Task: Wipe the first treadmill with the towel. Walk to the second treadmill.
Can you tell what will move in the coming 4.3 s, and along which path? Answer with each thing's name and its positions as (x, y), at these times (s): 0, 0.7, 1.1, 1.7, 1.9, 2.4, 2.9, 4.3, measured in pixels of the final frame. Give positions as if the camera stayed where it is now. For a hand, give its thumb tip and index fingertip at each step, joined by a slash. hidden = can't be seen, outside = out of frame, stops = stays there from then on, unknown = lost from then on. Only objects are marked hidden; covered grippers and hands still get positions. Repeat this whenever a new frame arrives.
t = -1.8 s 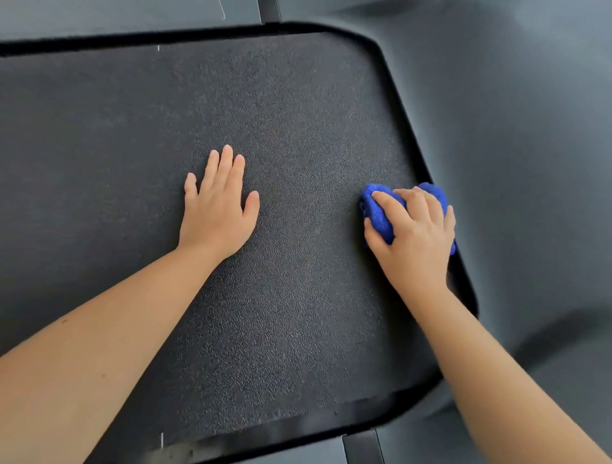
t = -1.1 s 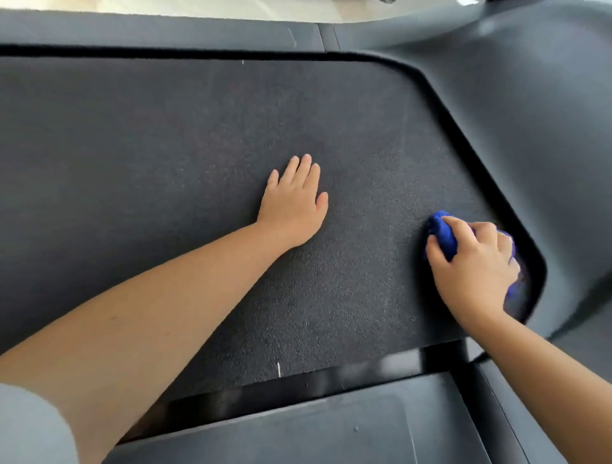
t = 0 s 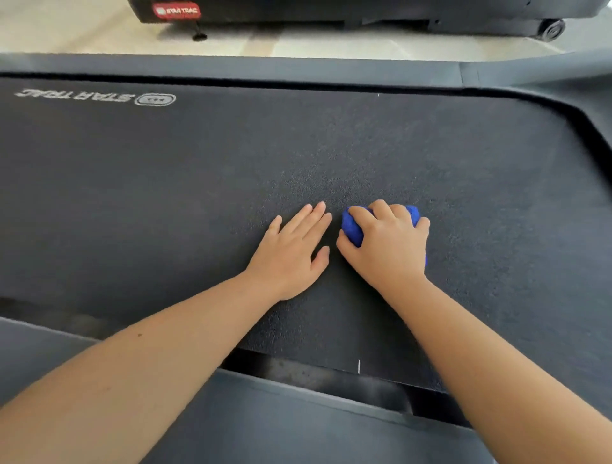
blue towel: (382, 232) (376, 223) (289, 260) outside outside outside hidden hidden
left hand: (329, 241)/(327, 206) (301, 254)/(293, 221) (182, 309)/(183, 278) outside outside outside unknown
right hand: (344, 231)/(359, 232) (336, 222)/(352, 207) (257, 269)/(261, 247) outside outside outside unknown

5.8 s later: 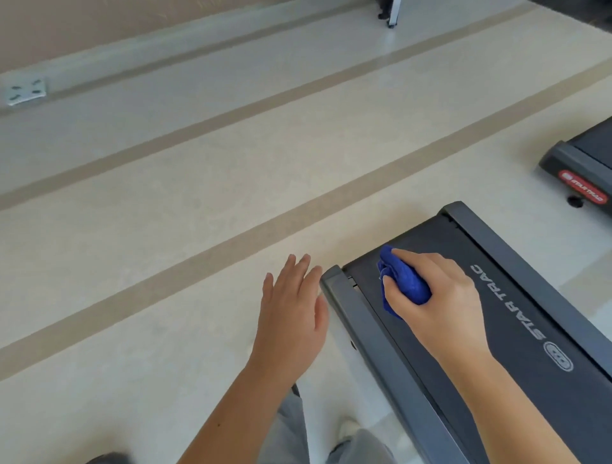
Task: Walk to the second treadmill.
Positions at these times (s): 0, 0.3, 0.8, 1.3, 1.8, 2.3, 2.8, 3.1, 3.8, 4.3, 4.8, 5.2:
blue towel: (405, 280) (310, 173) (297, 90) outside outside outside outside outside outside outside outside outside
left hand: (317, 296)/(317, 276) (229, 209)/(232, 193) (239, 84)/(248, 88) outside outside outside outside outside outside outside outside outside
right hand: (393, 277)/(387, 256) (298, 166)/(303, 160) (288, 86)/(293, 81) outside outside outside outside outside outside outside outside outside

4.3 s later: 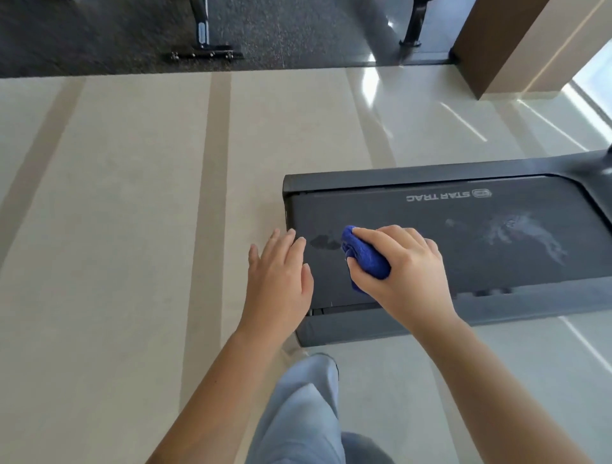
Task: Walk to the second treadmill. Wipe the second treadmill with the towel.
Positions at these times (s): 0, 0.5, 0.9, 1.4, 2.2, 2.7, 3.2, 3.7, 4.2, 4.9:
blue towel: (366, 256) (374, 209) (371, 242) (343, 277) (329, 273) (325, 280) (317, 254) (324, 254) (305, 212) (306, 204)
left hand: (300, 268)/(298, 248) (314, 223)/(309, 218) (323, 259)/(315, 249) (316, 288)/(307, 279) (310, 286)/(299, 279) (310, 285)/(298, 279) (310, 285)/(298, 276) (304, 255)/(295, 245) (303, 248)/(295, 239) (306, 248)/(295, 238)
right hand: (355, 255)/(354, 235) (361, 208)/(359, 200) (363, 243)/(357, 236) (336, 279)/(333, 274) (320, 281)/(316, 271) (319, 288)/(315, 281) (309, 262)/(308, 254) (317, 261)/(315, 254) (295, 217)/(294, 209) (296, 210)/(296, 202)

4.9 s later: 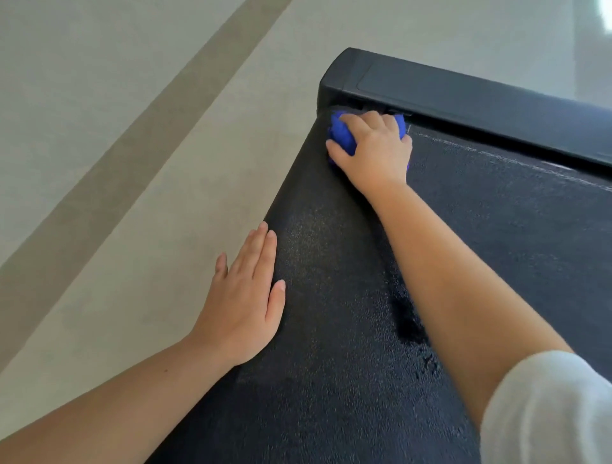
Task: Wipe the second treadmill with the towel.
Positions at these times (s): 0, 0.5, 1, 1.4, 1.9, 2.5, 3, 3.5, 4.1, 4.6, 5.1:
blue towel: (367, 137) (390, 167) (409, 247) (447, 145) (444, 216) (412, 381) outside (393, 338) (420, 322) outside outside
left hand: (279, 279)/(270, 224) (281, 282)/(270, 226) (283, 282)/(270, 231) (279, 281)/(268, 226) (281, 280)/(270, 229) (278, 271)/(268, 228) (268, 434)/(259, 366) (271, 427)/(261, 360) (270, 431)/(262, 358) (271, 435)/(262, 360) (269, 418)/(263, 356)
right hand: (328, 141)/(341, 121) (351, 168)/(363, 146) (365, 258)/(379, 229) (408, 142)/(427, 123) (396, 218)/(412, 194) (358, 382)/(382, 350) outside/(345, 454) (337, 341)/(360, 312) (359, 325)/(387, 292) outside/(366, 440) outside

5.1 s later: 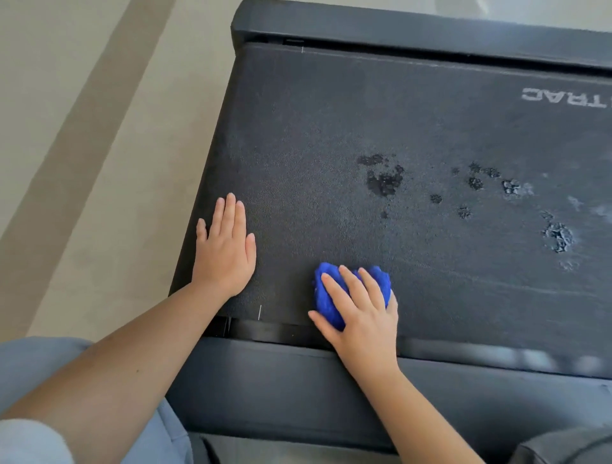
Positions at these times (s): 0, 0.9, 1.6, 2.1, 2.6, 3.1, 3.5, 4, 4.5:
blue towel: (353, 295) (377, 161) (375, 167) (367, 259) (462, 281) (451, 290) (417, 282) (378, 139) (374, 143)
left hand: (249, 232)/(236, 200) (318, 205)/(307, 180) (317, 206)/(306, 181) (319, 204)/(309, 175) (315, 204)/(309, 173) (315, 204)/(309, 173) (316, 206)/(310, 172) (318, 204)/(308, 177) (317, 207)/(307, 181)
right hand: (315, 305)/(328, 277) (342, 158)/(353, 142) (344, 172)/(352, 160) (335, 265)/(344, 244) (423, 277)/(437, 263) (413, 288)/(427, 270) (379, 279)/(392, 257) (346, 140)/(354, 125) (343, 150)/(351, 132)

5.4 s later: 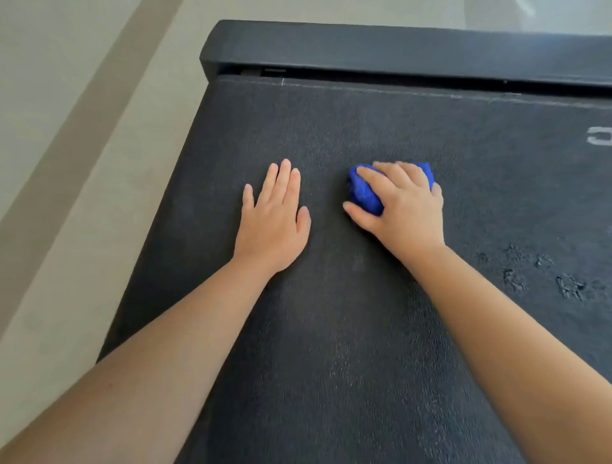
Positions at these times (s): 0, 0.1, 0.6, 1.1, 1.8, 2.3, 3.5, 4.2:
blue towel: (390, 188) (383, 151) (390, 170) (421, 113) (451, 112) (449, 324) (445, 463) outside
left hand: (300, 205)/(293, 167) (301, 203)/(292, 167) (305, 201)/(294, 164) (302, 199)/(293, 162) (302, 201)/(292, 162) (306, 224)/(294, 189) (338, 380)/(328, 324) (357, 389)/(349, 335)
right hand: (348, 202)/(364, 174) (340, 162)/(356, 133) (347, 184)/(364, 157) (375, 121)/(398, 98) (408, 115)/(428, 91) (396, 332)/(418, 297) (388, 463)/(408, 416) outside/(492, 435)

